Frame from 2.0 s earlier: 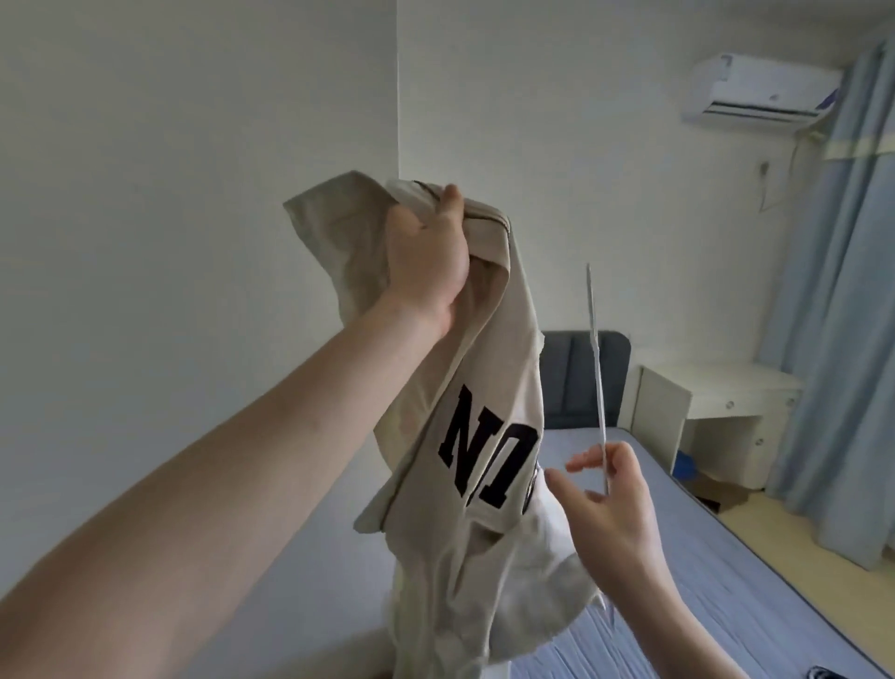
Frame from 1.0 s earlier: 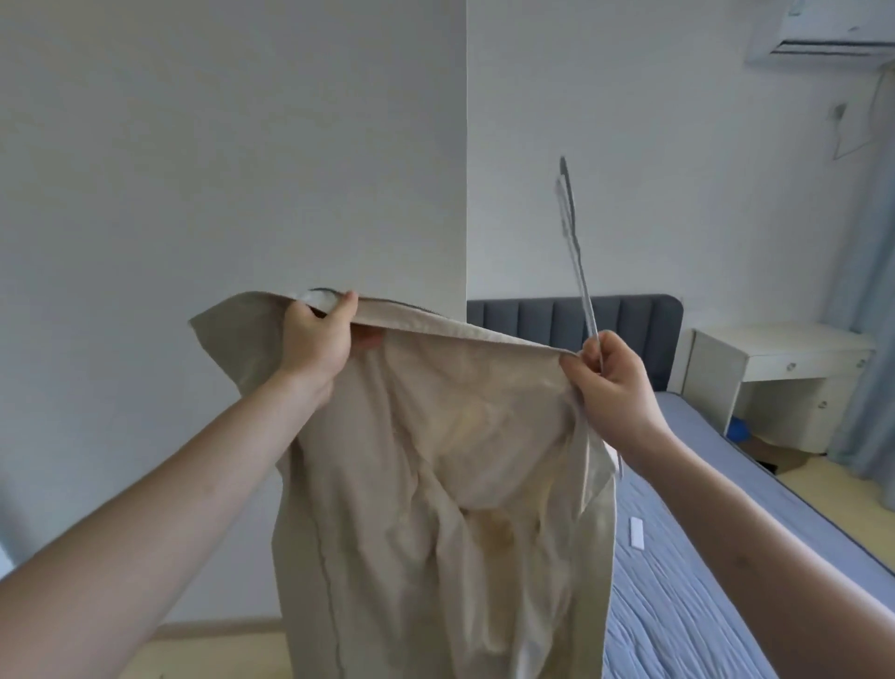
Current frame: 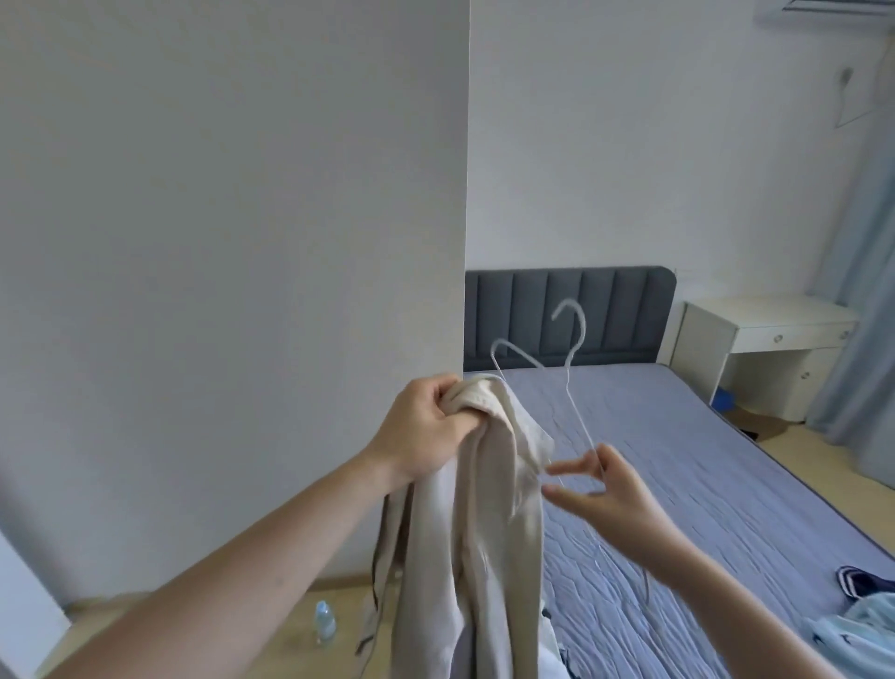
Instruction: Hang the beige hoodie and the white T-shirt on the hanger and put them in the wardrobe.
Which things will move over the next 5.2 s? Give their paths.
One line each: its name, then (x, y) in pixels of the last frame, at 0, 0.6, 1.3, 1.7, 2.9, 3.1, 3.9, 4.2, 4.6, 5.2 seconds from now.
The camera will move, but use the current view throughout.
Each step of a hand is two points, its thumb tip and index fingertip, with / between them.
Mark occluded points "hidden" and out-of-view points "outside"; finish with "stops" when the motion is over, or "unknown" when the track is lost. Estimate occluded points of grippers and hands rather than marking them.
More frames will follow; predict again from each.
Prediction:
beige jacket with black letters: (468, 532) (399, 518) (432, 553) (410, 545) (262, 549) (273, 539) (349, 555) (360, 518) (365, 511) (333, 533)
white wire hanger: (571, 420) (498, 460) (500, 342) (522, 397) (403, 473) (380, 488) (435, 478) (445, 457) (461, 453) (454, 401)
left hand: (480, 411)/(453, 420) (383, 375)/(386, 376) (366, 446)/(374, 458) (382, 379)/(380, 401) (294, 371)/(256, 387) (305, 347)/(265, 373) (366, 465)/(332, 483) (363, 396)/(379, 353) (386, 371)/(377, 383) (335, 337)/(328, 357)
right hand: (540, 488)/(580, 481) (481, 518)/(508, 520) (508, 381)/(531, 385) (536, 424)/(561, 438) (465, 469)/(467, 507) (437, 480)/(417, 501) (447, 476)/(486, 524) (452, 460)/(490, 512) (497, 456)/(482, 480) (430, 571)/(447, 589)

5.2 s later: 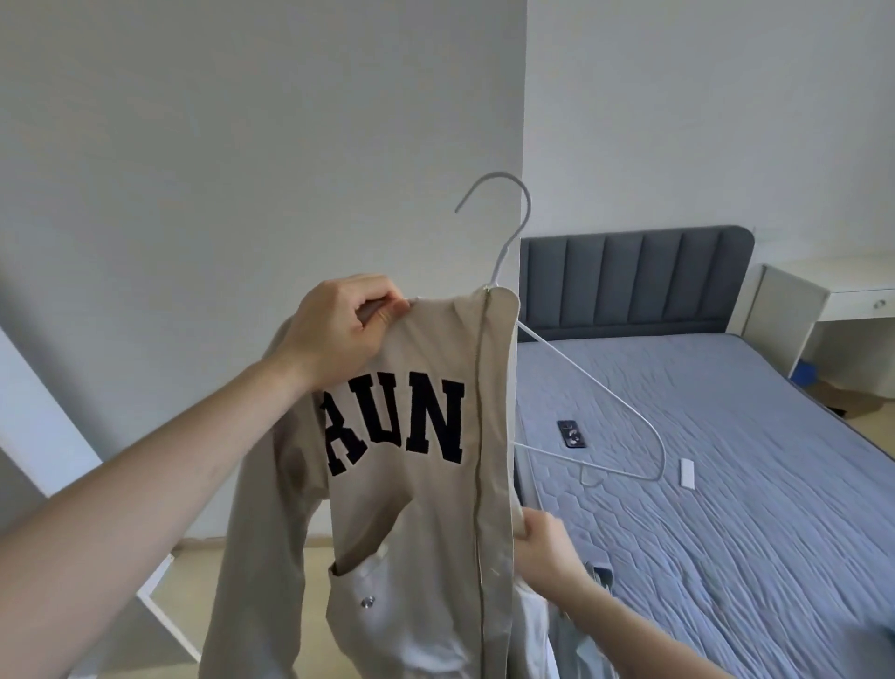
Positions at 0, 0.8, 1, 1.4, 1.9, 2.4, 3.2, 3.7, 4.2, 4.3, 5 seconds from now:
beige jacket with black letters: (406, 490) (455, 452) (456, 454) (462, 461) (435, 473) (310, 539) outside outside outside outside outside
white wire hanger: (524, 364) (437, 320) (426, 255) (471, 287) (433, 316) (237, 420) outside outside outside outside outside
left hand: (404, 300)/(397, 320) (360, 333)/(360, 349) (362, 312)/(361, 332) (395, 309)/(390, 329) (345, 347)/(346, 362) (164, 484)/(170, 491) outside outside outside outside outside
right hand: (495, 532)/(513, 550) (576, 272)/(574, 296) (471, 382)/(475, 393) (487, 428)/(481, 426) (523, 386)/(558, 403) (363, 448)/(408, 454) outside outside outside outside outside

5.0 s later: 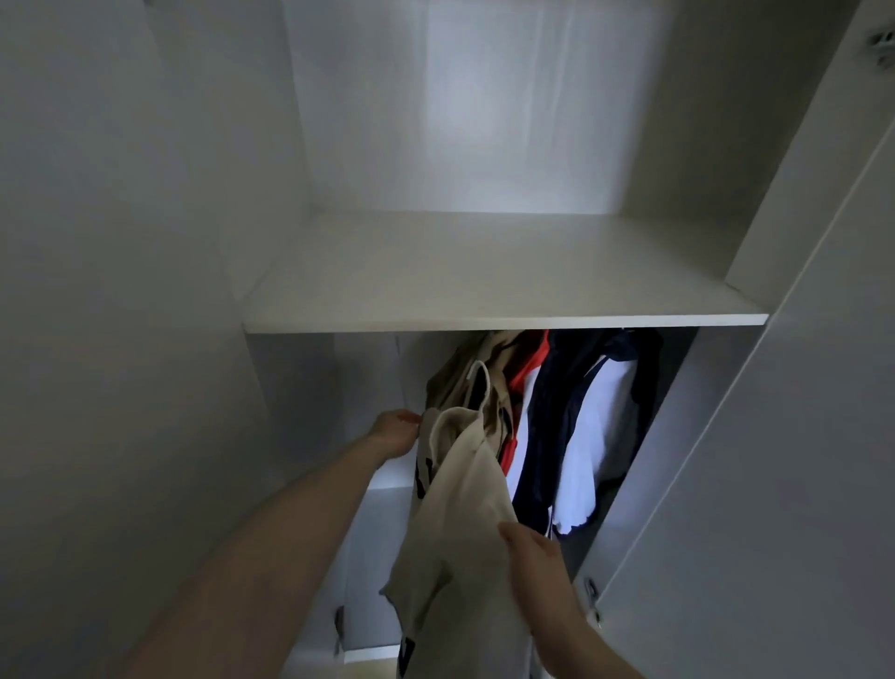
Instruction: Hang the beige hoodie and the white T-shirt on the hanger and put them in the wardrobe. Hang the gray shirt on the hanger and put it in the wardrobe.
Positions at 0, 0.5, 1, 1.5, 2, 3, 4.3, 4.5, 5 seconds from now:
beige jacket with black letters: (461, 546) (445, 527) (425, 511) (411, 496) (429, 497) (401, 470) stops
white wire hanger: (481, 392) (450, 364) (433, 340) hidden hidden hidden (443, 352) (443, 352) hidden
white wire hanger: (401, 371) (398, 382) (381, 387) (351, 388) (363, 383) (359, 370) (463, 603) outside outside
left hand: (414, 426)/(418, 420) (398, 425)/(402, 423) (354, 433)/(368, 424) (341, 434)/(361, 422) (346, 434)/(366, 415) (354, 416)/(373, 404) outside outside outside
right hand: (500, 533)/(492, 548) (474, 488)/(471, 489) (443, 418)/(438, 429) (434, 373)/(428, 381) (434, 381)/(434, 389) (428, 473)/(433, 459) outside outside outside

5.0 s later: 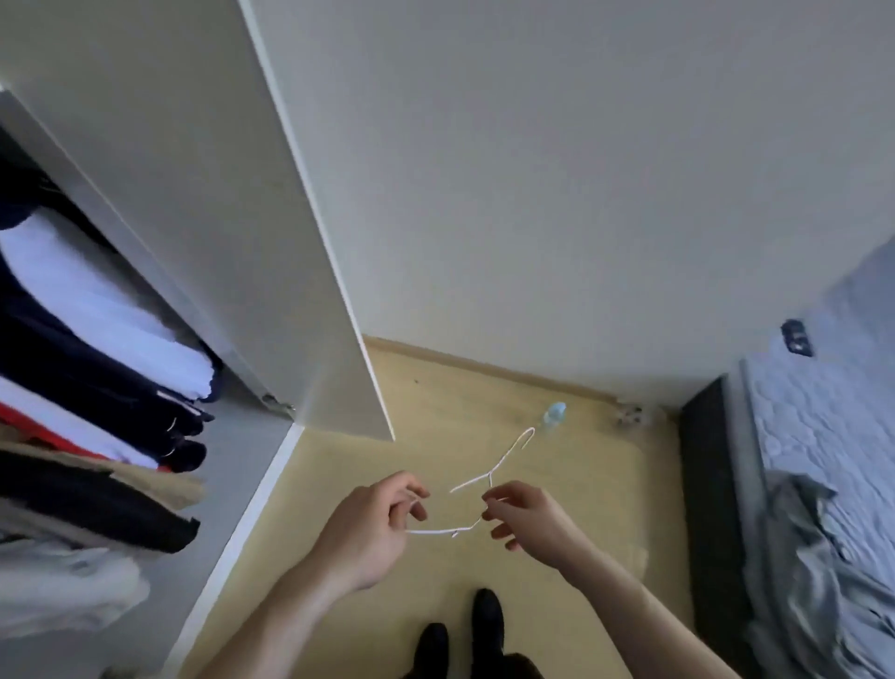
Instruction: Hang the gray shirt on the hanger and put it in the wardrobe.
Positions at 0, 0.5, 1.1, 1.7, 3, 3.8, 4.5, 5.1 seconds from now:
white wire hanger: (482, 497) (792, 658) outside outside outside outside outside outside
gray button-up shirt: (825, 581) (825, 581) (825, 581) (825, 581) outside outside outside outside
left hand: (402, 501)/(424, 503) (671, 594)/(709, 624) outside outside outside outside outside outside
right hand: (494, 509)/(486, 507) (761, 644)/(732, 641) outside outside outside outside outside outside

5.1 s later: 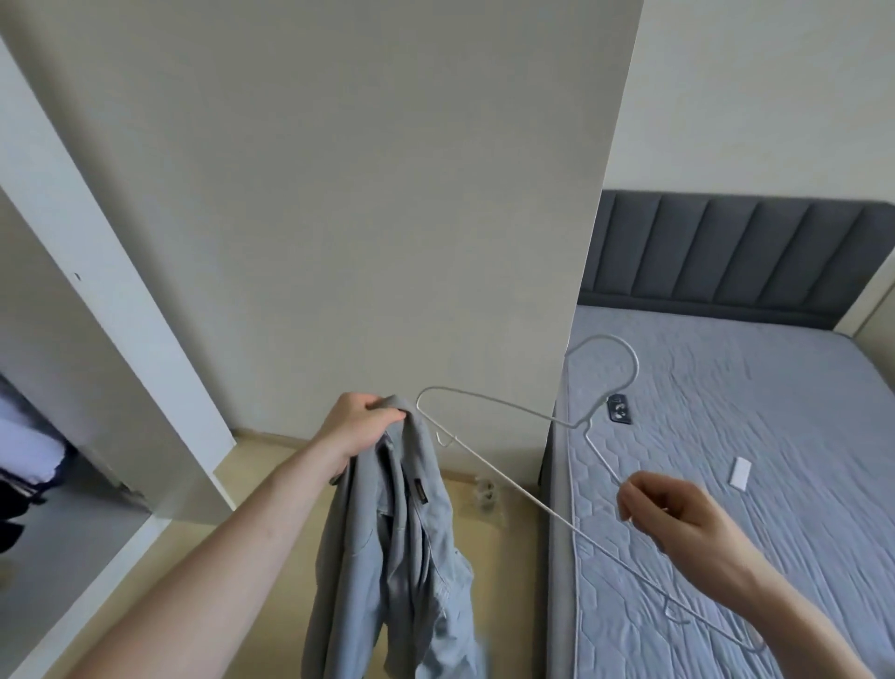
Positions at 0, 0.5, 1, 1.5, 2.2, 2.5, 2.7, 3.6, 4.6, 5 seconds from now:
white wire hanger: (573, 476) (519, 513) (500, 506) (519, 479) (494, 429) (485, 417) (485, 411) (441, 423) (453, 363) (443, 364)
gray button-up shirt: (392, 553) (350, 542) (388, 545) (432, 512) (372, 506) (346, 514) (350, 520) (428, 514) (457, 497) (435, 486)
left hand: (405, 414)/(402, 420) (380, 410)/(367, 424) (439, 411)/(452, 420) (430, 431)/(428, 421) (406, 350)/(406, 357) (381, 338)/(381, 348) (375, 334)/(377, 344) (348, 372)/(353, 382) (364, 358)/(378, 367) (354, 358)/(365, 361)
right hand: (622, 487)/(629, 522) (574, 511)/(590, 554) (525, 502)/(558, 547) (535, 478)/(572, 534) (603, 500)/(577, 499) (558, 509)/(540, 505) (479, 509)/(500, 480) (606, 379)/(596, 383) (454, 514)/(462, 506) (563, 374)/(560, 346)

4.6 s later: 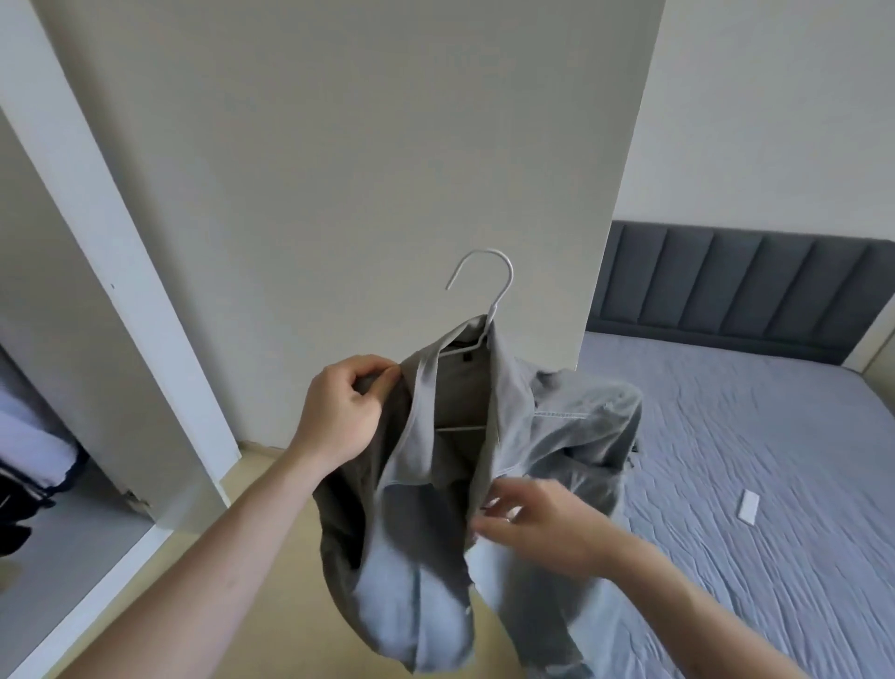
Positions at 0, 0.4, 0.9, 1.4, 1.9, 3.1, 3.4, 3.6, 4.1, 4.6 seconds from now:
white wire hanger: (473, 378) (464, 378) (364, 384) (176, 359) outside outside outside outside outside outside
gray button-up shirt: (475, 504) (453, 494) (416, 482) (240, 470) (17, 473) outside outside outside outside outside
left hand: (390, 370)/(403, 378) (381, 369)/(392, 373) (285, 390)/(299, 393) (118, 389)/(133, 366) outside outside outside outside outside outside
right hand: (471, 521)/(478, 515) (577, 392)/(574, 365) (488, 406)/(512, 423) (322, 397)/(342, 411) (92, 396)/(101, 414) outside outside outside outside outside

